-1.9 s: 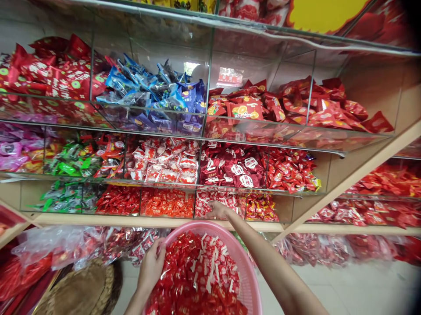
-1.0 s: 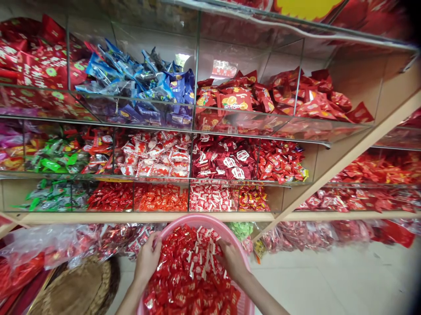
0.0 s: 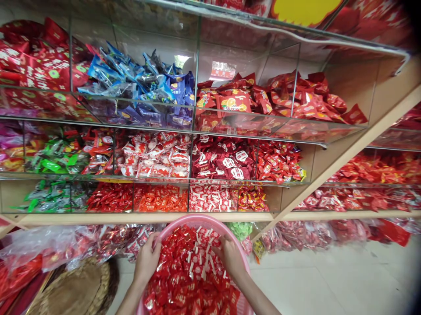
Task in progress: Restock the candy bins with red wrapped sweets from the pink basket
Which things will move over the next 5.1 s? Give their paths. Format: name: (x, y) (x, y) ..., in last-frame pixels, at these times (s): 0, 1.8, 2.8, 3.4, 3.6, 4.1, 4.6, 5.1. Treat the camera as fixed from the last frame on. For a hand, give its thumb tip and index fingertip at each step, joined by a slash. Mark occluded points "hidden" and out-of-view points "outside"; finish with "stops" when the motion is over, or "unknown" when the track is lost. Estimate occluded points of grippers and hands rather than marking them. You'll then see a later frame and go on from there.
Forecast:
pink plastic basket of sweets: (195, 272) (198, 263) (198, 261) (198, 260) (198, 259) (198, 260) (198, 262) (195, 272)
handful of red-and-white wrapped sweets: (220, 249) (219, 190) hidden hidden hidden hidden hidden hidden
right hand: (218, 247)/(219, 246) (214, 189)/(217, 189) (216, 195)/(216, 190) (212, 193)/(211, 187) (211, 192)/(211, 185) (207, 192)/(208, 188) (207, 193)/(208, 192) (211, 227)/(215, 224)

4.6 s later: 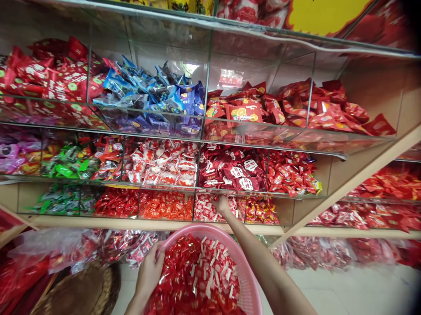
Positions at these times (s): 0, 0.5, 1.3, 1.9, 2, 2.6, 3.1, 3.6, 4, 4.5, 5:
pink plastic basket of sweets: (202, 277) (198, 289) (199, 290) (199, 287) (199, 288) (200, 288) (201, 284) (201, 278) (200, 277) (201, 276) (203, 273)
handful of red-and-white wrapped sweets: hidden hidden hidden (226, 277) (227, 276) (232, 269) (234, 258) (205, 207) (204, 207) (203, 207) hidden
right hand: (213, 202)/(215, 200) (217, 240)/(221, 237) (235, 294)/(217, 273) (223, 284)/(223, 270) (224, 280)/(226, 272) (243, 277)/(232, 271) (246, 269)/(234, 262) (196, 218)/(202, 208) (199, 218)/(199, 211) (200, 218)/(198, 211) (210, 216)/(208, 207)

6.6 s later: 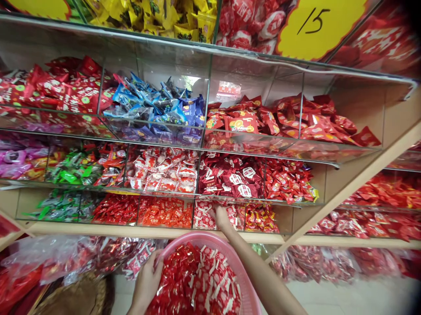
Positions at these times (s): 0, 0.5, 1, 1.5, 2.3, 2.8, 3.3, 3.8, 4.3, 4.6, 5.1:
pink plastic basket of sweets: (202, 282) (202, 283) (202, 284) (202, 283) (201, 283) (202, 284) (202, 286) (201, 291) stops
right hand: (211, 212)/(212, 212) (214, 218)/(212, 211) (214, 218)/(212, 212) (212, 217)/(212, 215) (213, 207)/(213, 206) (212, 205)/(215, 203) (215, 206)/(217, 204) (217, 216)/(220, 216) (234, 267)/(227, 267) (235, 266)/(228, 265) (220, 255)/(218, 252)

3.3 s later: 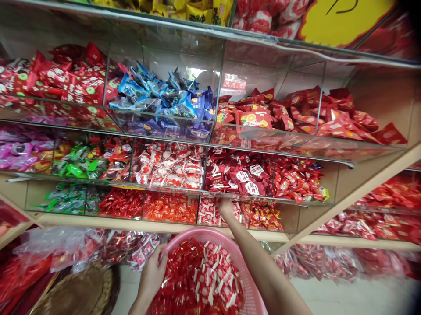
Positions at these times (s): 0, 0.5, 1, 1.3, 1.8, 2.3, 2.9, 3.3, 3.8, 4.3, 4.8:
pink plastic basket of sweets: (207, 280) (206, 284) (204, 286) (204, 287) (205, 287) (204, 289) (203, 293) (202, 292) (203, 294) (204, 290) (204, 285)
handful of red-and-white wrapped sweets: hidden hidden hidden hidden hidden hidden hidden (243, 280) (237, 281) (236, 280) (231, 209)
right hand: (219, 202)/(221, 200) (222, 213)/(225, 213) (238, 263)/(231, 262) (239, 262)/(232, 261) (224, 250)/(222, 248) (224, 245)/(228, 246) (237, 259)/(235, 257) (247, 283)/(247, 290) (240, 285)/(238, 287) (238, 285)/(238, 290) (236, 214)/(229, 212)

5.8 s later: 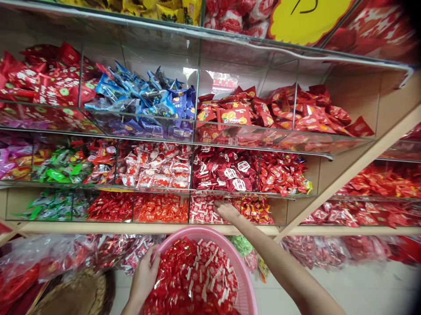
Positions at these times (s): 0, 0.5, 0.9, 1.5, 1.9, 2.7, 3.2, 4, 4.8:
pink plastic basket of sweets: (197, 280) (197, 280) (198, 280) (198, 280) (198, 279) (198, 278) (198, 283) (194, 294) (195, 293)
right hand: (220, 212)/(216, 211) (212, 216)/(212, 212) (211, 217)/(208, 214) (211, 216)/(207, 215) (215, 208)/(214, 201) (208, 213)/(211, 206) (211, 211)/(213, 204) (235, 308)/(235, 293) (233, 307)/(233, 281)

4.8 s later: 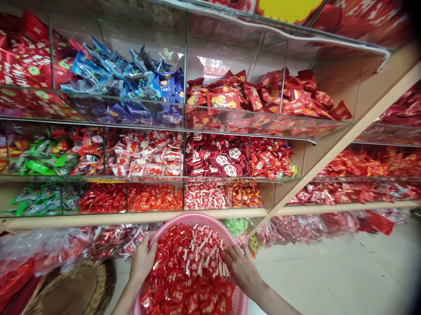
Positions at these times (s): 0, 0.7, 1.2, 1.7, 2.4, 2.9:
pink plastic basket of sweets: (191, 270) (191, 270) (192, 266) (193, 262) stops
handful of red-and-white wrapped sweets: (224, 257) (227, 257) (224, 232) (217, 194) stops
right hand: (225, 278)/(225, 258) (228, 270)/(229, 259) (225, 238)/(222, 231) (218, 193)/(213, 194) (221, 199)/(216, 197) (221, 205)/(216, 199)

